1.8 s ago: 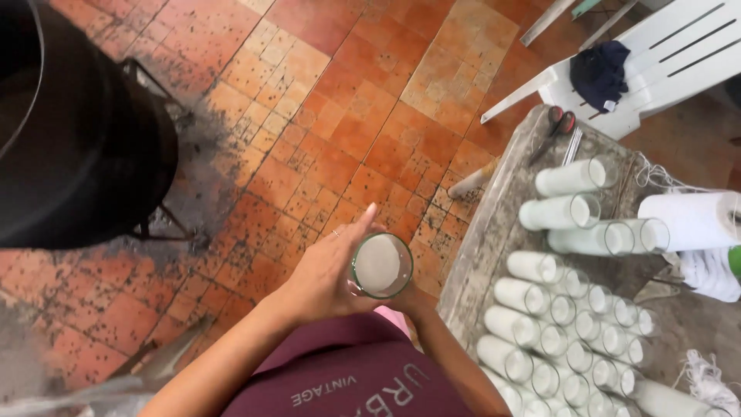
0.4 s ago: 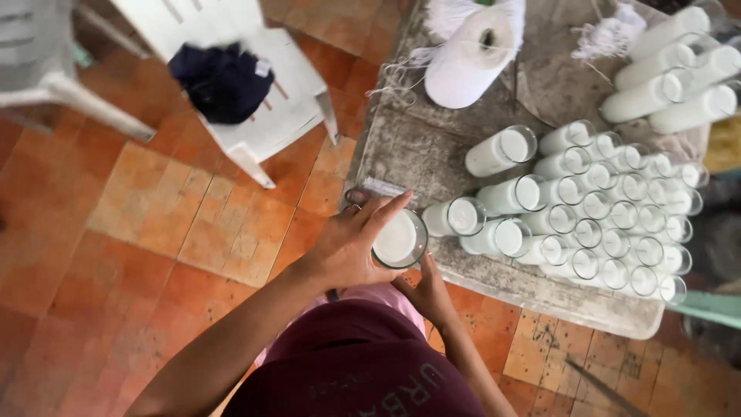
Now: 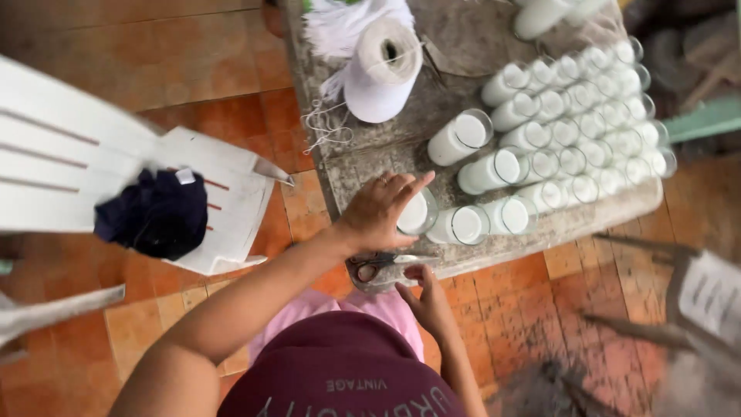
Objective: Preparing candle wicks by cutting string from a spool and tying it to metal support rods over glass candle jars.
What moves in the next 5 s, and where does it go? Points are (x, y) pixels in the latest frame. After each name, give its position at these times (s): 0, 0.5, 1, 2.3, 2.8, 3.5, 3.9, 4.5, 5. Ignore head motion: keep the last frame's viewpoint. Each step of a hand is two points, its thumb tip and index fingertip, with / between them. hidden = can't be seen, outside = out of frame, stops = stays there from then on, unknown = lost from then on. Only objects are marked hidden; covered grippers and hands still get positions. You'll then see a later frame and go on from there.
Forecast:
glass jar of white candle wax: (412, 213) (439, 173) (442, 177) (441, 175) (441, 175) (422, 174) (405, 155) (409, 147) (409, 148)
left hand: (411, 231)/(433, 172) (439, 194)/(469, 139) (440, 180)/(492, 142) unknown
right hand: (396, 282)/(409, 268) (409, 296)/(418, 295) (397, 219)/(403, 221) (396, 202)/(391, 211) (406, 178)/(433, 191) (396, 154)/(432, 182) (427, 166)/(431, 161) (422, 158)/(430, 159) (425, 174)/(428, 170)

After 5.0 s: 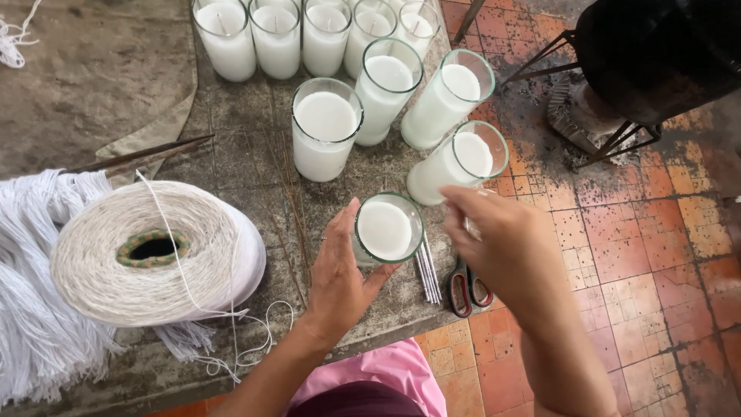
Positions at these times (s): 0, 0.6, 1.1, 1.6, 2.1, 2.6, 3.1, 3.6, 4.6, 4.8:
glass jar of white candle wax: (383, 232) (381, 235) (379, 233) (377, 234) (394, 201) (409, 170) (399, 167) (398, 185) stops
left hand: (397, 261)/(355, 201) (400, 264)/(347, 201) (398, 262)/(347, 201) (402, 263)/(348, 203) (412, 232)/(364, 173) (422, 208)/(379, 147) (407, 202)/(372, 148) (348, 308)/(349, 305) (376, 316)/(374, 312) (363, 316)/(363, 311)
right hand: (449, 215)/(440, 208) (404, 223)/(410, 204) (409, 218)/(415, 211) (421, 215)/(414, 217) (479, 253)/(485, 274) (410, 293)/(411, 296) (382, 315)/(384, 315) (369, 333)/(370, 334) (429, 293)/(445, 272) (426, 284)/(438, 271)

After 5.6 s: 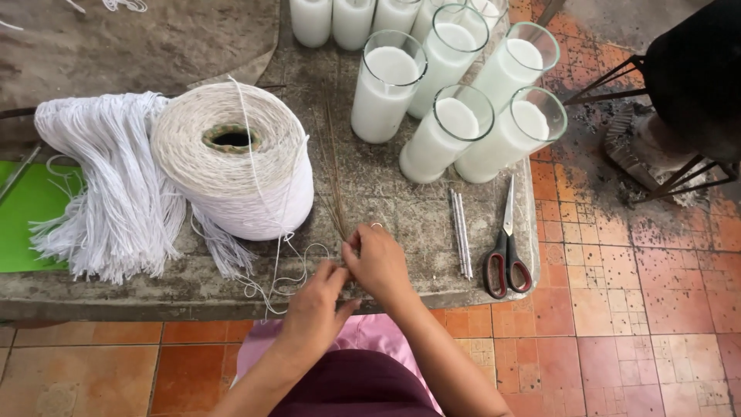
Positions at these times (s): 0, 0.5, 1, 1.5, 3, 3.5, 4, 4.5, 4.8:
thin wooden stick: (336, 197) (351, 208) (350, 227) (379, 239) (407, 339) (435, 348) (382, 309) (332, 136) (412, 176)
loose white string from the spool: (281, 276) (281, 276) (281, 276) (281, 276) (296, 266) (291, 285) (297, 280) (283, 281) (311, 213)
left hand: (358, 303)/(351, 282) (366, 295)/(356, 280) (356, 283)/(359, 273) (383, 293)/(386, 280) (321, 305)/(323, 293) (294, 328)/(292, 323) (303, 313)/(299, 310) (269, 293)/(280, 282) (256, 256)/(265, 248)
right hand: (347, 247)/(356, 253) (363, 247)/(369, 257) (363, 243)/(368, 250) (374, 253)/(376, 259) (348, 334)/(350, 313) (364, 293)/(358, 284) (322, 301)/(318, 277) (302, 155)/(303, 141) (356, 180)/(354, 179)

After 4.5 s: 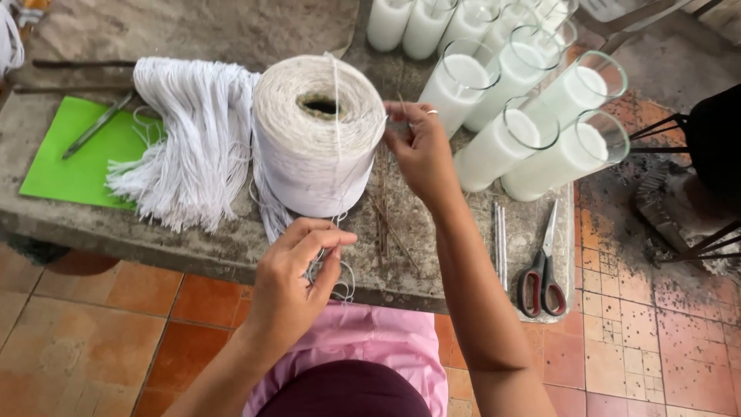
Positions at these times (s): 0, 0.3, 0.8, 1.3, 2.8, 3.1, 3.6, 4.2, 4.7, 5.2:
thin wooden stick: (408, 120) (497, 157) (457, 203) (455, 221) (504, 268) (484, 264) (502, 264) (495, 259) (496, 264) (503, 263)
loose white string from the spool: (337, 249) (387, 181) (387, 190) (364, 228) (364, 240) (338, 251) (425, 261) stops
left hand: (336, 250)/(351, 239) (347, 202)/(358, 195) (363, 108)/(329, 103) (348, 247)/(344, 252) (385, 235)/(391, 235) (433, 269)/(438, 265) (429, 261)/(433, 249) (419, 258)/(429, 252) (422, 262)/(422, 254) (420, 262)/(429, 254)
right hand: (382, 131)/(386, 118) (447, 150)/(445, 149) (417, 200)/(413, 178) (422, 181)/(397, 187) (433, 249)/(437, 256) (414, 258)/(433, 238) (437, 267)/(442, 259) (446, 263)/(435, 248) (440, 266)/(437, 245) (444, 269)/(432, 259)

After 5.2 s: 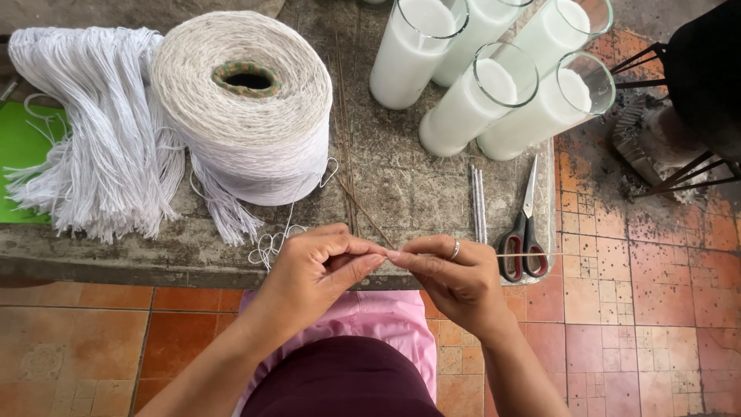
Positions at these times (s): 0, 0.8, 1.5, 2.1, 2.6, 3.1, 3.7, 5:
thin wooden stick: (471, 255) (479, 263) (484, 260) (483, 264) (479, 258) (477, 254) (478, 251) (481, 245)
left hand: (379, 263)/(388, 251) (387, 251)/(380, 263) (386, 280)/(380, 294) (382, 247)/(380, 261) (380, 283)/(377, 286) (384, 279)/(374, 295) (386, 245)/(383, 249) (377, 235)/(379, 255)
right hand: (407, 266)/(393, 257) (418, 268)/(394, 266) (409, 260)/(395, 255) (412, 266)/(397, 260) (403, 262)/(397, 261) (398, 257)/(393, 257) (411, 250)/(407, 255) (404, 246)/(400, 252)

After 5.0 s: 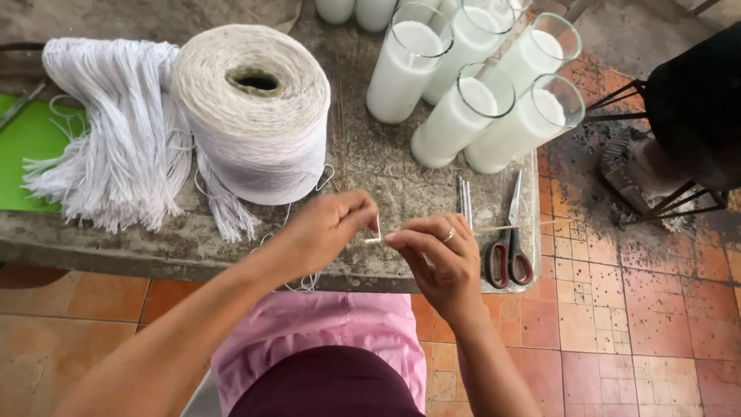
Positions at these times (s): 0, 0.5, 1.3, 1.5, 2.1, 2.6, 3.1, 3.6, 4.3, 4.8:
thin wooden stick: (464, 232) (469, 230) (466, 229) (465, 229) (545, 221) (439, 232) (601, 118) (443, 199) (450, 211) (448, 227)
loose white string from the spool: (376, 235) (379, 231) (380, 224) (379, 231) (381, 271) (314, 256) (315, 256) (321, 200) (354, 212) (357, 226)
left hand: (370, 222)/(372, 242) (370, 229)/(377, 244) (378, 208)/(379, 225) (393, 273)/(387, 281) (325, 301)/(321, 326) (304, 262)/(331, 205) (195, 305)/(196, 316) (327, 226)/(336, 222) (356, 199)/(354, 205) (358, 196)/(354, 205)
right hand: (395, 233)/(390, 236) (398, 231)/(393, 233) (391, 234)/(388, 236) (399, 229)/(395, 227) (528, 196)/(541, 198) (347, 254)/(332, 244) (584, 98)/(574, 136) (350, 200)/(337, 193) (370, 217)/(366, 217) (367, 237)/(368, 233)

